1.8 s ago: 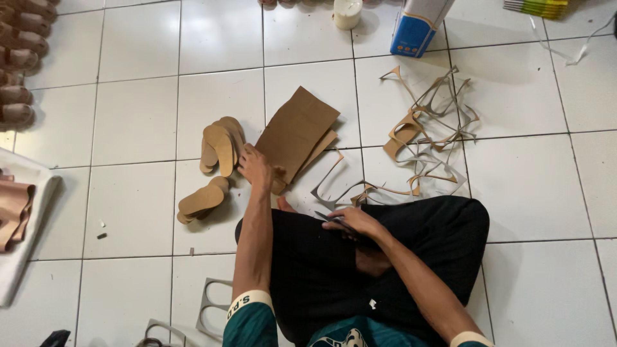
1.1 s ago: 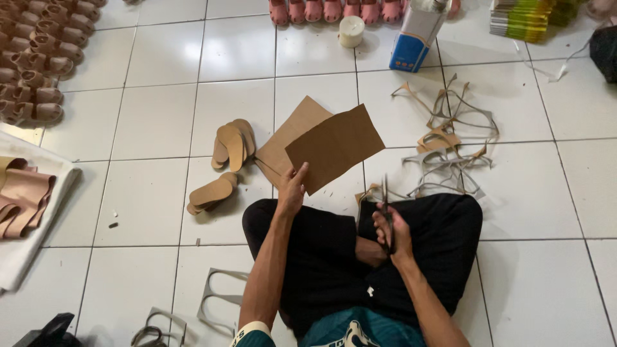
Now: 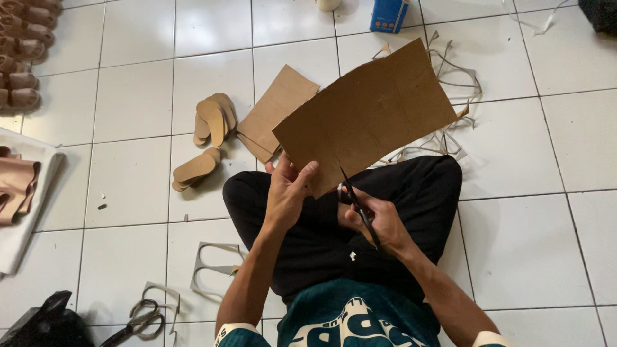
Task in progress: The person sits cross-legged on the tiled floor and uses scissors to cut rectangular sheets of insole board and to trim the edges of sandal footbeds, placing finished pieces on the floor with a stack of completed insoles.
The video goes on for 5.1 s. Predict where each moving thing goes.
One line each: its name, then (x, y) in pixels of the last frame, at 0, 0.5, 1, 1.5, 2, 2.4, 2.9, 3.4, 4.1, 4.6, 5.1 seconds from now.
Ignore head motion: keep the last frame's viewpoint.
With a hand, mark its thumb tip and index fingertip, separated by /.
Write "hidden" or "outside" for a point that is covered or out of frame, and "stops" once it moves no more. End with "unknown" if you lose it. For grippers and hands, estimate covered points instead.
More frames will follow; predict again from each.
black-handled scissors: (359, 208) (360, 206) (360, 207) (366, 214) (363, 217) (362, 218) (365, 217) (361, 222) (361, 220) (362, 216) (361, 213)
brown insole board: (364, 116) (367, 117) (367, 133) (370, 137) (355, 147) (363, 148) (371, 149) (367, 155) (372, 165) (371, 175) (366, 178)
left hand: (313, 163)/(308, 143) (318, 166)/(315, 147) (324, 173)/(318, 156) (325, 177)/(321, 163) (318, 166)/(316, 156) (317, 170)/(316, 161) (326, 176)/(325, 169) (318, 167)/(316, 154) (328, 176)/(329, 171) (333, 180)/(334, 174) (333, 183)/(334, 181)
right hand: (346, 214)/(345, 188) (349, 210)/(351, 201) (350, 212)/(348, 205) (354, 216)/(354, 209) (351, 216)/(352, 222) (348, 214)/(341, 203) (348, 217)/(345, 200) (351, 215)/(344, 204) (345, 218)/(348, 210) (346, 217)/(350, 203) (347, 211)/(349, 203)

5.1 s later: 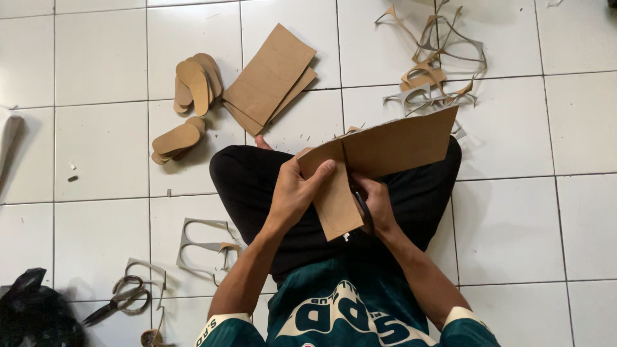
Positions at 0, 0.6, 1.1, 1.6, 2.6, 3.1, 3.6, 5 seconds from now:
black-handled scissors: (357, 194) (357, 193) (355, 193) (355, 194) (356, 198) (341, 167) (343, 157) (350, 171)
brown insole board: (366, 159) (361, 166) (354, 176) (348, 182) (323, 187) (296, 142) (296, 154) (289, 152)
squarish brown board remnant: hidden hidden hidden hidden hidden (373, 154) (367, 136) hidden
left hand: (332, 163)/(332, 161) (334, 168)/(334, 163) (333, 169)/(331, 165) (333, 171)/(331, 164) (320, 171)/(318, 163) (306, 134)/(279, 116) (316, 144)/(283, 125) (314, 149)/(297, 119)
right hand: (343, 191)/(344, 183) (343, 191)/(344, 183) (342, 194)/(342, 187) (344, 198)/(342, 188) (348, 204)/(347, 195) (327, 165)/(328, 161) (328, 159)/(328, 149) (335, 174)/(336, 168)

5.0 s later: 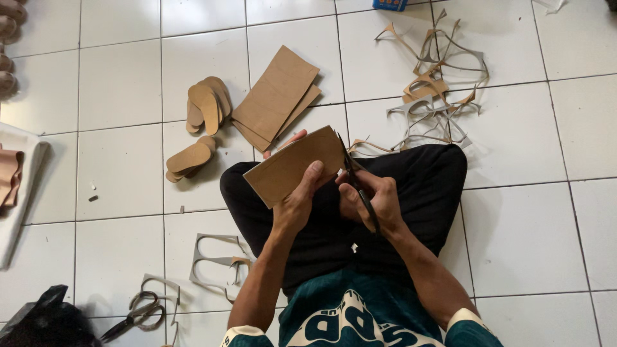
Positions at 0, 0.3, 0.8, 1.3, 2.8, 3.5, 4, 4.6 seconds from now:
brown insole board: (295, 167) (294, 159) (294, 158) (295, 160) (298, 143) (300, 145) (301, 145) (312, 153)
left hand: (318, 163)/(302, 135) (314, 162)/(304, 137) (318, 161)/(317, 154) (318, 161)/(319, 156) (310, 148)/(308, 142) (318, 159)/(316, 151) stops
right hand: (340, 187)/(342, 181) (340, 189)/(343, 186) (334, 181)/(332, 170) (334, 187)/(335, 177) (336, 186)/(339, 183) (339, 189)/(341, 182) stops

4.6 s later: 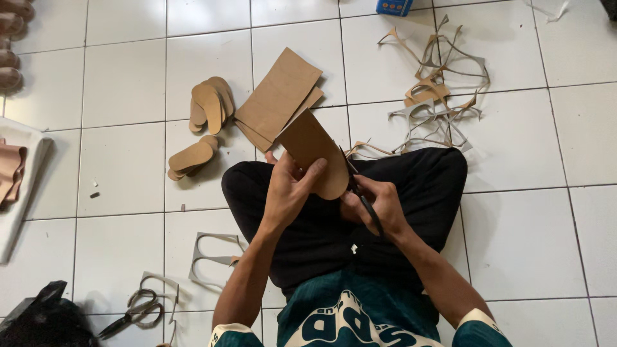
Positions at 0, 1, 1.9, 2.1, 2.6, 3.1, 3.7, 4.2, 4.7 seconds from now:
black-handled scissors: (359, 190) (345, 166) (351, 186) (352, 187) (359, 180) (364, 190) (362, 187) (356, 183) (359, 182)
brown insole board: (313, 154) (299, 127) (313, 160) (315, 162) (327, 164) (332, 173) (336, 183) (335, 192) (336, 197)
squarish brown board remnant: hidden hidden hidden hidden (303, 118) (313, 118) (316, 123) (320, 127) (322, 129)
left hand: (321, 163)/(317, 149) (298, 126)/(292, 103) (313, 154)/(310, 138) (315, 156)/(313, 140) (319, 144)/(319, 129) (325, 153)/(326, 137) (330, 156)/(332, 146) (332, 164)/(335, 153) (336, 168)/(338, 161)
right hand: (344, 194)/(345, 183) (335, 176)/(332, 157) (337, 190)/(338, 182) (340, 191)/(342, 187) (342, 179)/(340, 164) (343, 189)/(341, 180) (340, 187)/(339, 168) (342, 190)/(339, 175) (347, 190)/(345, 176)

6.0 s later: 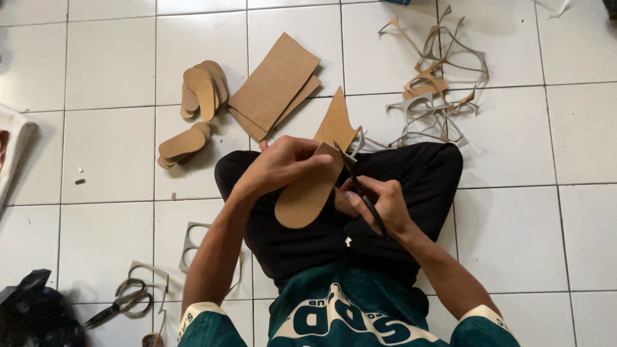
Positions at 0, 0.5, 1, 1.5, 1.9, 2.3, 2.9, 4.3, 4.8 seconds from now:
black-handled scissors: (359, 190) (344, 167) (345, 166) (348, 169) (350, 170) (347, 169) (349, 171) (353, 177) (347, 173)
brown insole board: (308, 188) (296, 154) (297, 164) (296, 163) (296, 161) (294, 153) (295, 156) (295, 146) (297, 145)
squarish brown board remnant: (336, 123) (338, 114) (313, 111) (322, 109) (327, 109) (342, 117) (330, 115) (340, 124) (340, 120)
left hand: (325, 156)/(323, 163) (317, 143)/(288, 125) (322, 154)/(294, 130) (322, 154)/(299, 126) (321, 154)/(298, 126) (319, 148)/(309, 125) (322, 155)/(318, 135) (319, 156)/(319, 139) (320, 153)/(321, 150)
right hand: (349, 193)/(346, 187) (331, 172)/(331, 155) (331, 172)/(331, 160) (335, 176)/(337, 171) (336, 178)/(337, 172) (333, 177)/(333, 174) (334, 176)/(336, 164) (339, 188)/(340, 180) (333, 178)/(334, 170)

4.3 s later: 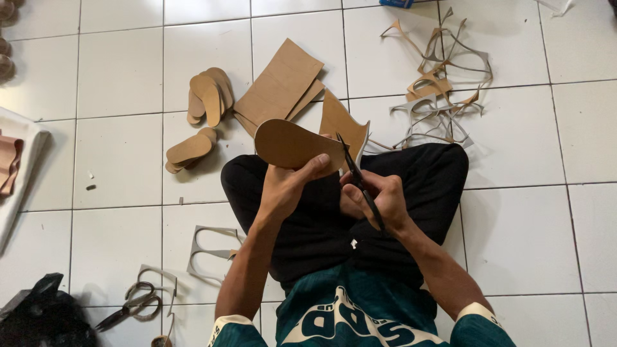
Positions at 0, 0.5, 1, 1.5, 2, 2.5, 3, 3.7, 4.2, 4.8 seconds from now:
black-handled scissors: (358, 179) (351, 175) (351, 179) (352, 181) (354, 183) (357, 188) (357, 190) (367, 175) (354, 189) (363, 191)
brown insole board: (299, 148) (301, 148) (300, 149) (300, 144) (300, 142) (301, 143) (301, 145) (284, 163) (286, 182) (283, 188)
squarish brown board remnant: (343, 126) (343, 123) (343, 129) (346, 130) (346, 131) (345, 128) (347, 128) (362, 129) stops
left hand: (323, 158)/(323, 141) (324, 155)/(325, 152) (322, 158)/(323, 153) (322, 156)/(318, 148) (322, 158)/(319, 150) (324, 160)/(319, 154) (322, 162)/(316, 164) (305, 158)/(287, 145) (311, 182)/(302, 167) (313, 189)/(304, 177)
right hand: (344, 190)/(344, 182) (337, 180)/(339, 172) (340, 187)/(340, 174) (340, 189)/(339, 179) (340, 193)/(342, 185) (343, 197)/(346, 192) (343, 200)/(347, 197) (349, 181)/(352, 176) (351, 201)/(357, 177) (356, 218)/(367, 184)

